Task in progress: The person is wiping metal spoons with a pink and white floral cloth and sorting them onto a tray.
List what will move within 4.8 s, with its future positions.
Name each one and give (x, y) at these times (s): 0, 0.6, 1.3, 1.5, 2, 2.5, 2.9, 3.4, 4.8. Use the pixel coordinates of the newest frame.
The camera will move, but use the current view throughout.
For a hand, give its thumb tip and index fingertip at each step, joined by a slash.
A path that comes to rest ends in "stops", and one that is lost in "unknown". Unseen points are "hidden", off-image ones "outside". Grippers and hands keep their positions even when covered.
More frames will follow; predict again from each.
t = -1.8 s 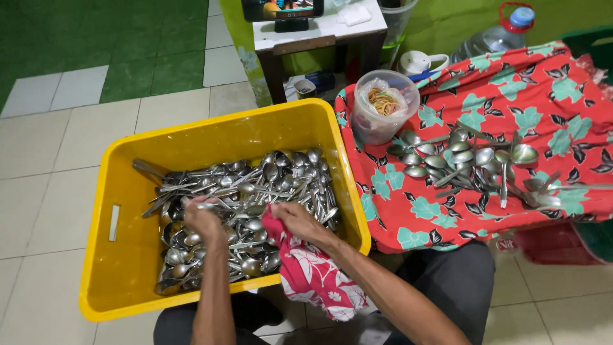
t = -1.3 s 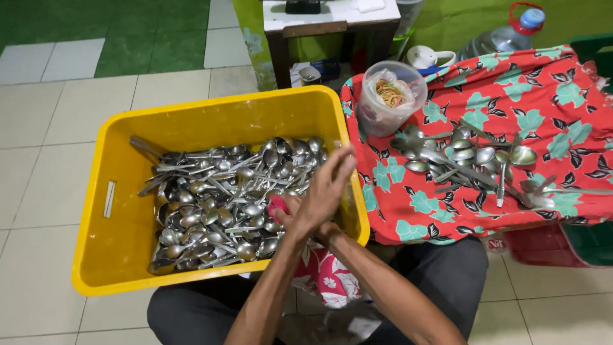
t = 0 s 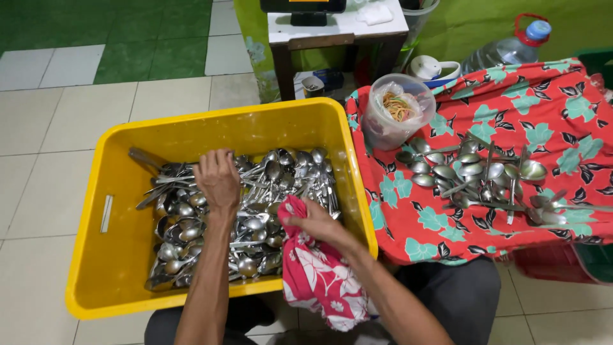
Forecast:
metal spoon: hidden (263, 172) (274, 186) (274, 190) (270, 204) (276, 200) (268, 207) (272, 200) (245, 200)
left hand: (227, 156)/(226, 157) (232, 184)/(231, 184) (252, 209)/(255, 212) (248, 210)/(254, 213) (255, 210)/(258, 209) (253, 212)/(258, 209) (256, 218)/(258, 223) (256, 219)/(261, 218) (218, 198)/(222, 197)
right hand: (280, 228)/(292, 221) (300, 172)/(303, 173) (270, 198)/(271, 192) (271, 196)/(275, 196) (281, 195)/(280, 192) (276, 199)/(276, 199) (274, 193)/(277, 193) (295, 177)/(296, 175) (284, 209)/(274, 208)

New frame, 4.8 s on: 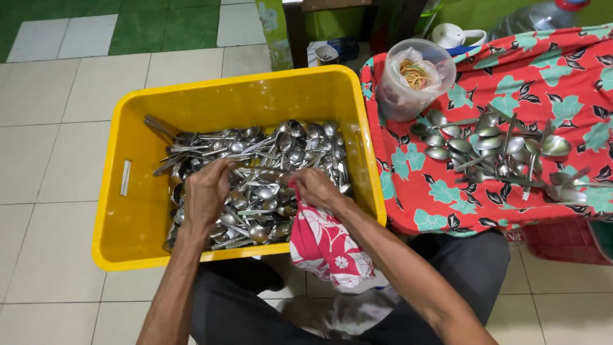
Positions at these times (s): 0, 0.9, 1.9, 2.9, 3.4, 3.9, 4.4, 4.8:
metal spoon: (259, 173) (254, 183) (319, 131) (266, 156) (276, 159) (286, 180) (290, 184) (292, 187)
left hand: (233, 170)/(237, 169) (245, 173)/(246, 181) (312, 233)/(309, 232) (276, 164)/(285, 160) (270, 174)/(283, 174) (285, 195)/(293, 204) (286, 199)/(297, 207) (289, 201)/(301, 209)
right hand: (297, 183)/(288, 182) (276, 197)/(278, 198) (319, 151)/(314, 154) (289, 181)/(281, 172) (309, 156)/(308, 149) (297, 169)/(298, 169) (295, 177)/(296, 177) (298, 169)/(302, 170)

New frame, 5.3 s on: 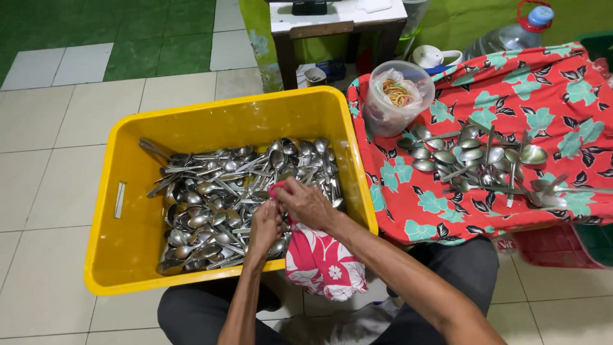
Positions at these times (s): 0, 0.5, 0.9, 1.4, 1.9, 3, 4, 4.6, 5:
metal spoon: (276, 199) (282, 196) (284, 196) (281, 196) (281, 191) (297, 168) (274, 188) (277, 174) (259, 189)
left hand: (272, 203)/(282, 210) (280, 206)/(287, 214) (283, 208)/(284, 209) (283, 203)/(289, 208) (277, 208)/(286, 209) (293, 195)/(285, 203) (259, 167)/(271, 162) (270, 160)/(293, 163) (237, 168)/(251, 163)
right hand: (279, 195)/(280, 191) (287, 178)/(289, 179) (293, 179)/(297, 183) (287, 183)/(285, 181) (290, 181)/(290, 180) (299, 174)/(297, 175) (280, 205)/(280, 206) (283, 190)/(276, 183) (275, 215)/(268, 200)

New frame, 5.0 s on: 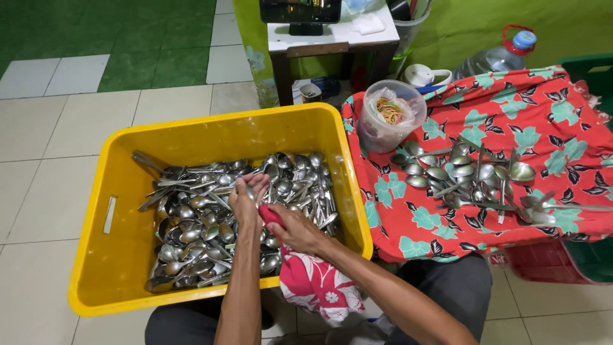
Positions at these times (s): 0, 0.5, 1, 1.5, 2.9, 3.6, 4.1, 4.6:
metal spoon: (256, 201) (264, 196) (267, 187) (278, 201) (264, 202) (241, 222) (339, 200) hidden
left hand: (235, 181)/(248, 176) (258, 183)/(272, 183) (264, 196)/(276, 196) (270, 214)/(281, 217) (249, 188)/(267, 184) (185, 211)/(193, 205) (319, 170)/(332, 168) (257, 171)/(261, 171)
right hand: (272, 228)/(265, 213) (287, 206)/(282, 202) (291, 196)/(289, 190) (291, 186)/(293, 183) (273, 222)/(271, 217) (273, 244)/(283, 245) (271, 235)/(278, 239) (274, 246)/(281, 239)

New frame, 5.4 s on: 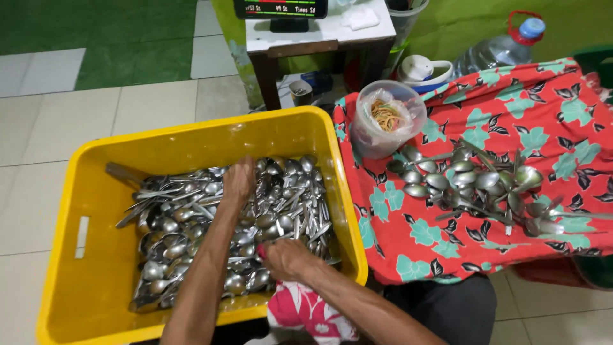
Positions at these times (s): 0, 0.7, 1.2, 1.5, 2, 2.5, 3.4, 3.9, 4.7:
pink and white floral cloth: (305, 307) (308, 283) (355, 306) (326, 271) (323, 268) (322, 265) (324, 269) (324, 276) (328, 279)
metal spoon: hidden (249, 191) (251, 193) (257, 196) (259, 189) (263, 199) (266, 203) (258, 211) (253, 212)
left hand: (249, 170)/(248, 165) (226, 215)/(233, 220) (228, 218)/(236, 224) (236, 214)/(241, 225) (235, 214)/(243, 225) (238, 218)/(246, 229) (242, 215)/(244, 205) (245, 218)/(250, 209) (237, 218)/(235, 209)
right hand: (272, 262)/(273, 261) (289, 208)/(285, 206) (363, 223)/(355, 198) (286, 184)/(276, 169) (265, 202)/(253, 196) (285, 183)/(276, 174) (299, 188)/(297, 188) (270, 216)/(263, 214) (274, 209)/(271, 210)

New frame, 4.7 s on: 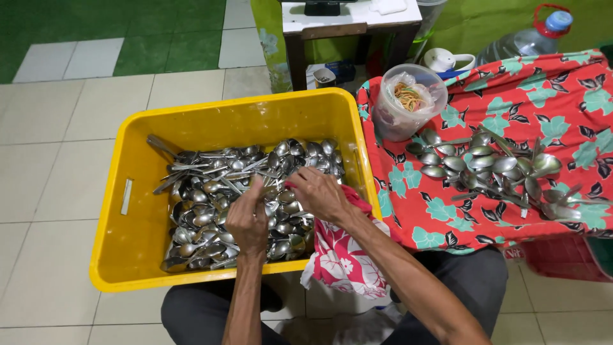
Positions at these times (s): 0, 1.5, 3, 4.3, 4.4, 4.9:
metal spoon: (275, 185) (273, 179) (301, 193) (296, 206) (303, 214) (296, 206)
left hand: (260, 189)/(259, 181) (270, 178)/(285, 176) (296, 204)/(307, 210) (287, 178)/(299, 173) (289, 177)/(304, 174) (270, 176)/(287, 173)
right hand: (295, 183)/(292, 184) (294, 201)/(296, 205) (305, 179)/(303, 180) (314, 182)/(308, 187) (320, 175)/(314, 176) (305, 185)/(302, 188)

